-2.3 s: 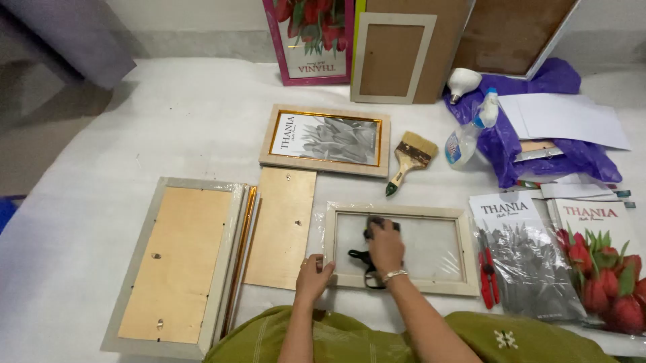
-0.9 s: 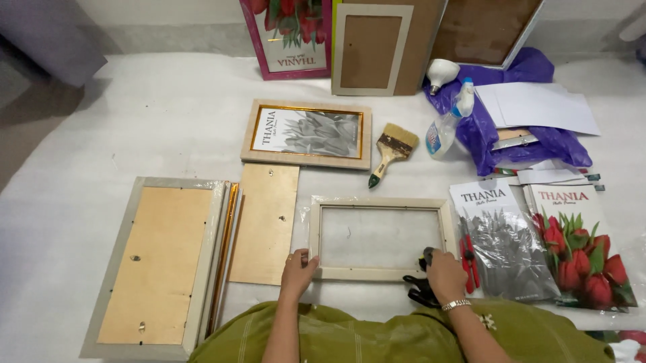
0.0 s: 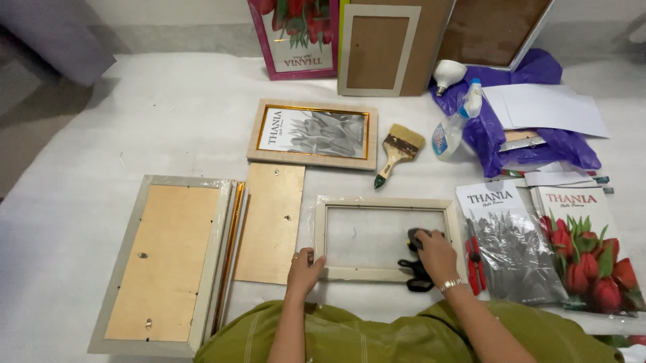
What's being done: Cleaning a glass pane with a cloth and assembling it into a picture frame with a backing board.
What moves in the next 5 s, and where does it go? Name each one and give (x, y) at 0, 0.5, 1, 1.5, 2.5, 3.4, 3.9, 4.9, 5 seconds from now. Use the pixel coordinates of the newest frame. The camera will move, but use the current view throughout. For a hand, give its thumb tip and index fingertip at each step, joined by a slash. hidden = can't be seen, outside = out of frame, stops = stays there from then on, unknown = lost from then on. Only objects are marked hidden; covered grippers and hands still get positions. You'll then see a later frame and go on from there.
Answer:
black cleaning cloth: (416, 258) (399, 271) (383, 236) (367, 237) (341, 251) (336, 273) (341, 236) (378, 265) (379, 243)
right hand: (423, 249)/(417, 235) (398, 274)/(397, 255) (388, 232)/(383, 216) (372, 230)/(363, 217) (345, 251)/(336, 238) (337, 265)/(332, 258) (344, 232)/(334, 222) (385, 258)/(373, 246) (384, 235)/(376, 223)

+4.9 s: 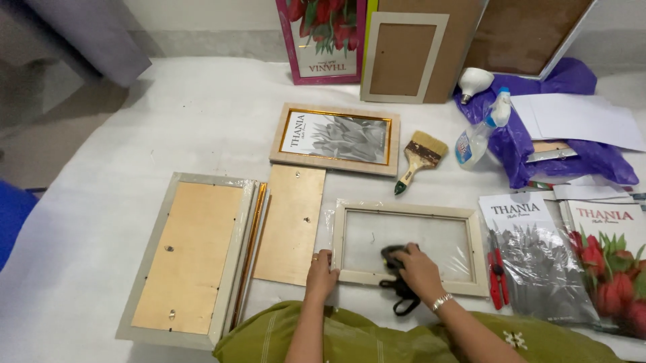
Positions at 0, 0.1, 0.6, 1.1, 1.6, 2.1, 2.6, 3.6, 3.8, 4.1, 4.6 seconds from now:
black cleaning cloth: (398, 274) (399, 252) (418, 288) (427, 256) (437, 240) (448, 280) (441, 254) (424, 283) (414, 243) (402, 267) (389, 237)
right hand: (405, 268)/(393, 255) (404, 245)/(397, 232) (428, 285)/(416, 271) (436, 250)/(429, 241) (447, 231)/(440, 221) (458, 281)/(455, 264) (447, 245)/(453, 242) (429, 275)/(424, 260) (422, 234)/(416, 217) (408, 265)/(400, 253) (393, 224)/(388, 213)

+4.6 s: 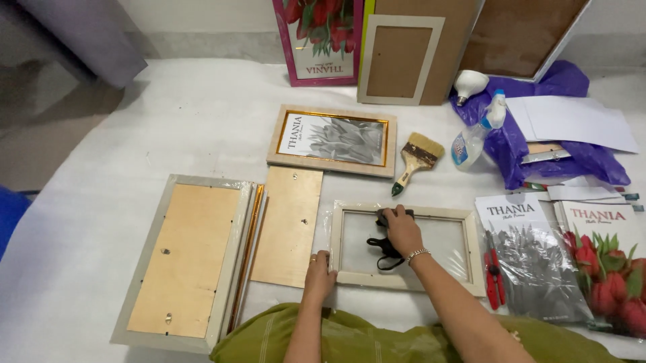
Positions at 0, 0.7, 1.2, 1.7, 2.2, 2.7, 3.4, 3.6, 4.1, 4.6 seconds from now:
black cleaning cloth: (388, 237) (366, 239) (354, 249) (355, 278) (354, 231) (375, 245) (399, 240) (398, 244) (422, 235) (439, 280)
right hand: (392, 224)/(386, 213) (368, 223)/(362, 212) (359, 236)/(353, 227) (357, 273)/(350, 267) (358, 220)/(352, 212) (380, 234)/(367, 222) (405, 229)/(395, 218) (404, 237)/(396, 225) (431, 224)/(420, 214) (446, 268)/(437, 261)

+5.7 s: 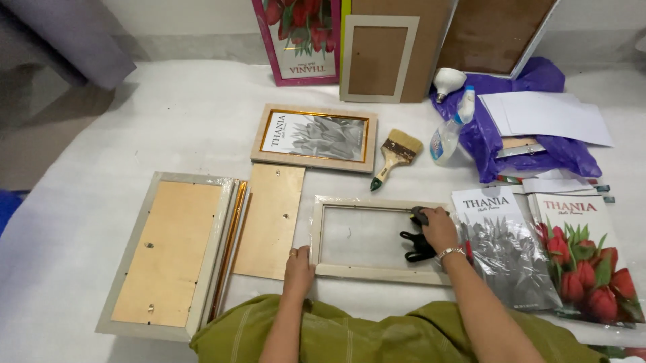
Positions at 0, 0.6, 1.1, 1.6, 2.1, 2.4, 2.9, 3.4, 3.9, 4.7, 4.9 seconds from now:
black cleaning cloth: (419, 234) (355, 243) (344, 242) (386, 257) (353, 257) (345, 258) (406, 264) (371, 249) (375, 242) (381, 232) (331, 227)
left hand: (313, 268)/(308, 249) (373, 246)/(366, 232) (356, 242)/(357, 238) (404, 258)/(405, 252) (365, 253)/(365, 251) (359, 254)/(357, 254) (412, 269)/(411, 268) (382, 251)/(379, 243) (383, 249)/(382, 243) (389, 239)/(387, 225) (335, 237)/(334, 215)
right hand: (425, 225)/(421, 212) (368, 237)/(366, 223) (470, 277)/(463, 267) (462, 271)/(457, 261) (464, 270)/(459, 260) (458, 274)/(456, 258) (459, 273)/(455, 257) (454, 270)/(452, 252) stops

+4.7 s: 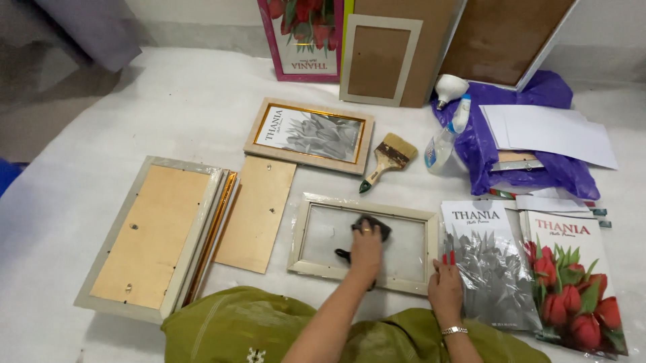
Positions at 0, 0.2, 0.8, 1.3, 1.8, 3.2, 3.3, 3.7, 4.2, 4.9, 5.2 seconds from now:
black cleaning cloth: (368, 232) (318, 223) (316, 219) (319, 221) (417, 233) (363, 222) (363, 222) (314, 218) (406, 236) (405, 245) (345, 236)
left hand: (375, 240)/(374, 226) (321, 233)/(323, 211) (320, 227)/(320, 210) (324, 227)/(320, 215) (427, 236)/(423, 231) (366, 230)/(367, 213) (363, 234)/(369, 213) (319, 233)/(313, 211) (409, 242)/(409, 233) (412, 249)/(409, 245) (348, 238)/(348, 236)
right hand: (437, 276)/(435, 263) (437, 275)/(436, 263) (439, 276)/(435, 264) (437, 277)/(436, 265) (441, 267)/(441, 257) (423, 270)/(429, 251) (423, 270)/(430, 251) (422, 270)/(428, 251) (422, 271)/(426, 252) (424, 270)/(425, 255) (420, 269)/(426, 250)

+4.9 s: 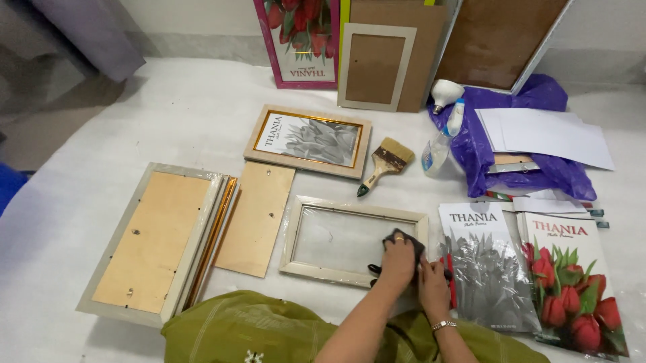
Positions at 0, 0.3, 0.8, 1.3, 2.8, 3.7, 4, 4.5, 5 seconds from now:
black cleaning cloth: (402, 247) (343, 240) (397, 257) (309, 251) (323, 261) (345, 249) (399, 256) (336, 234) (348, 230)
left hand: (409, 251)/(406, 247) (346, 241)/(346, 240) (405, 259)/(403, 258) (308, 243)/(308, 243) (325, 255)/(325, 254) (350, 250)/(347, 248) (403, 257)/(401, 255) (340, 236)/(337, 232) (349, 237)/(349, 230)

